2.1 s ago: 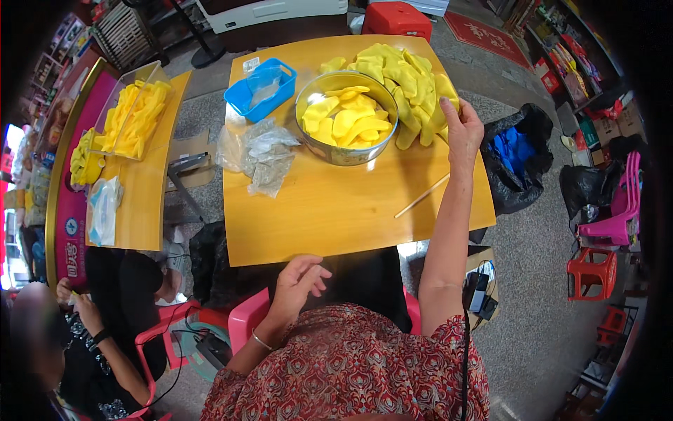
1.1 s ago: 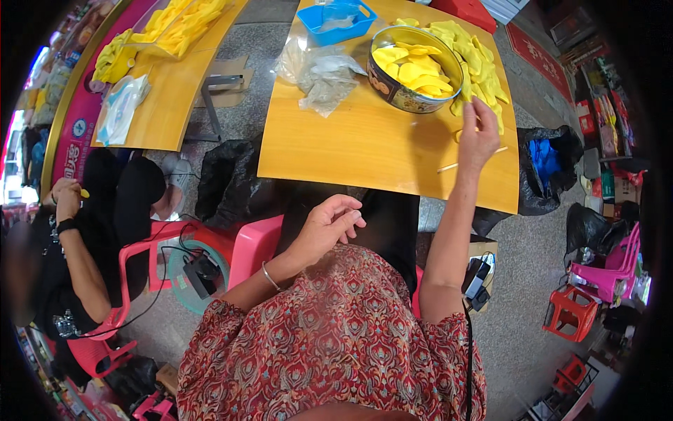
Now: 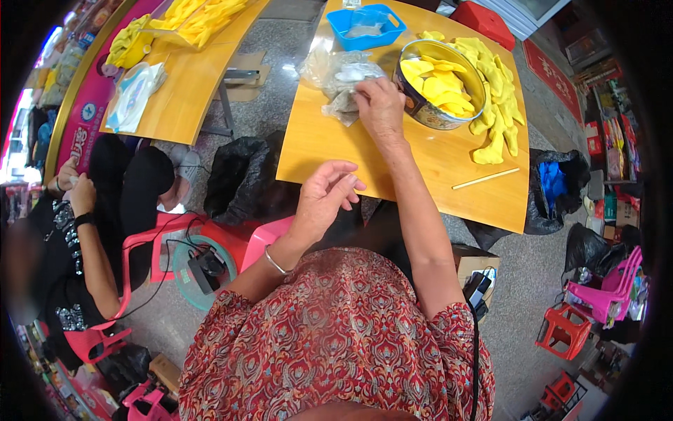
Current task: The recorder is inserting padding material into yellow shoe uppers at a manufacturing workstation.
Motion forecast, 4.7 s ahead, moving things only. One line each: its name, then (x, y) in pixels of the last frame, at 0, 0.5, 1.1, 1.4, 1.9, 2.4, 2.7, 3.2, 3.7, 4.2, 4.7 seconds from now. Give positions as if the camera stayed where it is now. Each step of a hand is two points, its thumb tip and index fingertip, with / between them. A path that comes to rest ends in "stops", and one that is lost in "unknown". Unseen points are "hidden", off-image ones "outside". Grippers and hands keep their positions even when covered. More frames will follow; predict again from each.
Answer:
clear plastic padding pouch: (343, 105) (363, 143) (384, 166) (411, 158) (394, 161) (406, 164) (413, 174) stops
yellow shoe upper: (415, 76) (415, 76) (415, 76) (415, 76) (418, 77) (430, 55) (422, 130) (377, 180) (354, 200) (345, 196) (346, 199)
left hand: (351, 179)/(355, 170) (357, 144)/(360, 128) (377, 141)/(380, 138) (410, 121)/(410, 117) (419, 96)/(415, 85) (422, 70)/(411, 62) (409, 152)/(406, 150) (370, 194)/(366, 183) (353, 219)/(352, 214) (340, 219)/(337, 220) (335, 220)/(329, 216)
right hand: (356, 97)/(359, 92) (391, 130)/(388, 124) (397, 169)/(400, 151) (411, 168)/(413, 158) (399, 173)/(406, 161) (422, 163)/(430, 152) (436, 163)/(430, 150) (398, 198)/(395, 190) (371, 218)/(370, 213) (349, 234)/(358, 223) (352, 224)/(350, 220)

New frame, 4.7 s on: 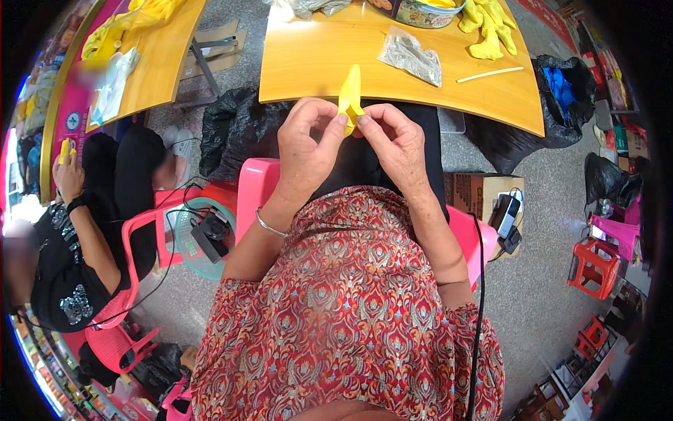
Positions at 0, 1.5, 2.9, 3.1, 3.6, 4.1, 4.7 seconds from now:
clear plastic padding pouch: (411, 57) (398, 74) (377, 106) (378, 107) (392, 105) (390, 109) (381, 117)
yellow shoe upper: (350, 98) (346, 70) (376, 78) (374, 80) (386, 81) (383, 86) (363, 91)
left hand: (341, 118)/(334, 115) (351, 89)/(344, 89) (363, 106)/(361, 99) (363, 108)/(363, 102) (375, 109)/(376, 103) (369, 113)/(368, 106) (364, 116)/(361, 114)
right hand: (361, 120)/(359, 118) (398, 72)/(396, 61) (384, 114)/(377, 95) (382, 114)/(376, 98) (390, 102)/(393, 98) (385, 109)/(392, 108) (377, 115)/(375, 106)

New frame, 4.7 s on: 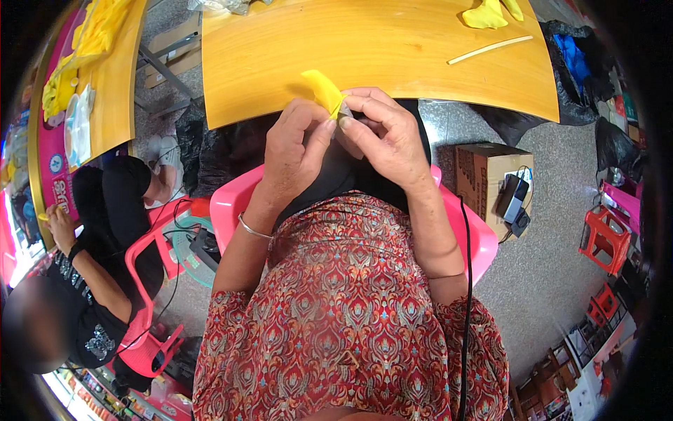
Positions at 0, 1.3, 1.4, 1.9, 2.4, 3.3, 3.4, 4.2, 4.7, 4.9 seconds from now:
clear plastic padding pouch: (348, 128) (361, 157) (358, 159) (343, 128) (352, 128) (360, 127) (362, 127) (351, 126) (361, 124) (364, 124)
yellow shoe upper: (325, 93) (340, 110) (337, 112) (297, 111) (312, 110) (345, 92) (344, 91) (324, 91) (332, 98) (335, 99)
left hand: (330, 125)/(326, 123) (351, 134)/(358, 113) (349, 137)/(356, 118) (311, 127)/(321, 105) (328, 135)/(335, 114) (340, 131)/(330, 119) (337, 128)/(331, 121) (326, 120)/(323, 119) (330, 128)/(323, 127) (330, 132)/(323, 131)
right hand: (346, 123)/(342, 110) (357, 113)/(364, 102) (360, 112)/(365, 101) (362, 137)/(351, 102) (349, 129)/(347, 117) (348, 121)/(354, 97) (347, 119)/(351, 101) (348, 137)/(341, 88) (348, 120)/(349, 92) (354, 117)/(353, 93)

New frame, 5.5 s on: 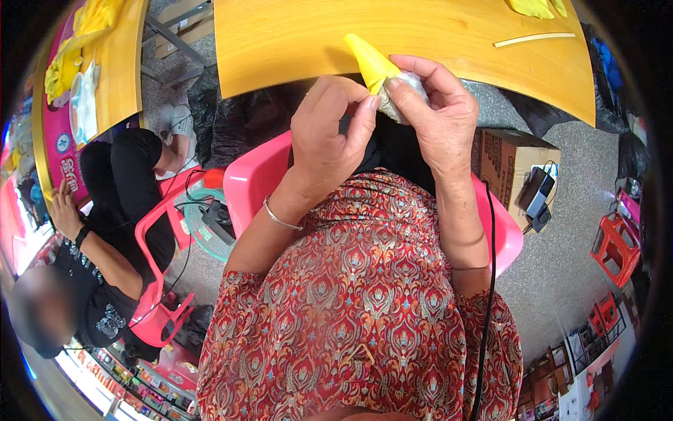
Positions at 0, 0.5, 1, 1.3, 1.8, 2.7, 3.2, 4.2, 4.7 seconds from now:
clear plastic padding pouch: (402, 97) (404, 99) (409, 103) (369, 108) (394, 99) (405, 98) (391, 96) (408, 99) (383, 88)
yellow shoe upper: (371, 64) (366, 74) (360, 80) (338, 69) (343, 75) (360, 77) (341, 76) (367, 76) (354, 42)
left hand: (370, 101)/(365, 98) (379, 106)/(370, 99) (377, 108)/(372, 103) (353, 103)/(350, 101) (361, 110)/(358, 104) (371, 97)/(382, 65) (362, 101)/(375, 67) (376, 116)/(313, 60) (356, 84)/(349, 74)
right hand: (388, 84)/(391, 59) (397, 101)/(389, 57) (389, 95)/(389, 89) (378, 116)/(364, 95) (383, 106)/(375, 75) (385, 101)/(391, 79) (377, 117)/(365, 94) (394, 103)/(394, 78) (386, 103)/(387, 75)

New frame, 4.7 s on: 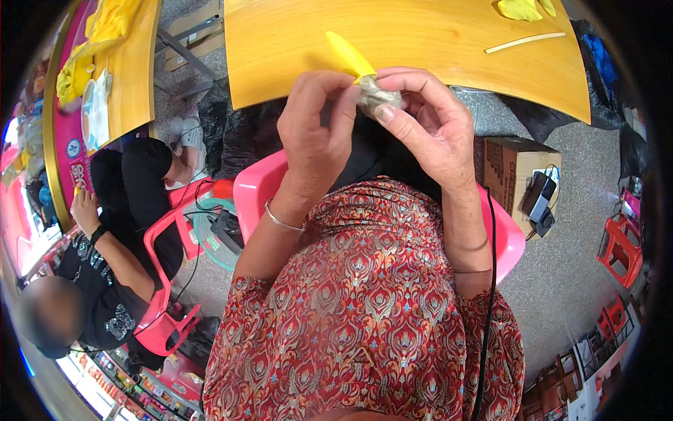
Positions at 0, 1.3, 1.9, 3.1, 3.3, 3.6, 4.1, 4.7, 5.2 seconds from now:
clear plastic padding pouch: (379, 98) (366, 133) (386, 138) (376, 134) (377, 123) (389, 129) (400, 126) (371, 107) (362, 118)
yellow shoe upper: (351, 57) (334, 88) (356, 98) (347, 115) (340, 112) (355, 117) (374, 113) (318, 85) (322, 85)
left hand: (355, 96)/(348, 87) (352, 119)/(344, 116) (376, 129)/(371, 123) (363, 122)/(379, 116) (340, 106)/(359, 101) (350, 111)/(374, 112) (390, 162)/(350, 86) (327, 102)/(341, 81) (303, 87)/(343, 71)
right hand: (381, 111)/(381, 86) (369, 122)/(356, 105) (379, 112)/(375, 98) (375, 114)/(373, 104) (370, 146)/(357, 98) (365, 135)/(357, 97) (387, 88)/(379, 84) (366, 125)/(362, 94) (366, 124)/(350, 104)

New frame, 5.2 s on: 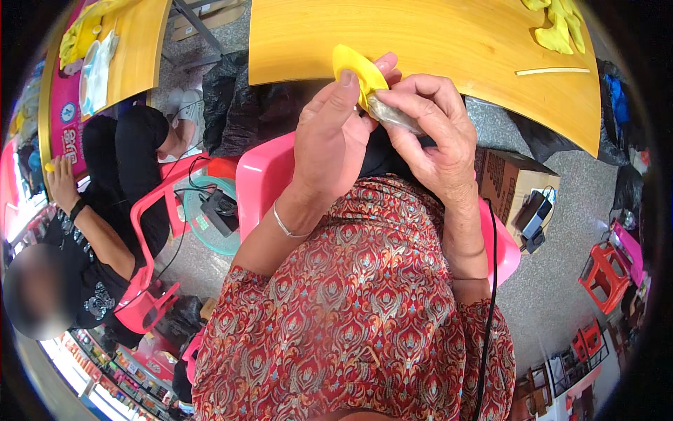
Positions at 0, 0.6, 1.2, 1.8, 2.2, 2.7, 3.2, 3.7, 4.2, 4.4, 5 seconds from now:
clear plastic padding pouch: (393, 114) (387, 108) (399, 107) (436, 111) (429, 123) (421, 123) (428, 124) (412, 117) (406, 107) (404, 104) (405, 130)
yellow shoe upper: (359, 73) (372, 64) (384, 55) (404, 91) (416, 87) (385, 93) (382, 95) (379, 91) (362, 93) (359, 95) (353, 110)
left hand: (340, 71)/(381, 62) (370, 83)/(372, 55) (376, 92)/(372, 87) (396, 120)/(398, 112) (399, 95)/(397, 60) (396, 113)/(401, 86) (394, 119)/(405, 89) (392, 116)/(395, 83) (384, 109)/(404, 81) (381, 110)/(395, 73) (381, 128)/(406, 69)
right hand: (395, 120)/(386, 98) (390, 117)/(382, 88) (396, 114)/(390, 80) (419, 98)/(426, 81) (414, 102)/(415, 92) (408, 114)/(411, 100) (398, 132)/(397, 102) (407, 127)/(411, 103) (417, 126)/(421, 81) (410, 127)/(416, 81) (401, 157)/(395, 121)

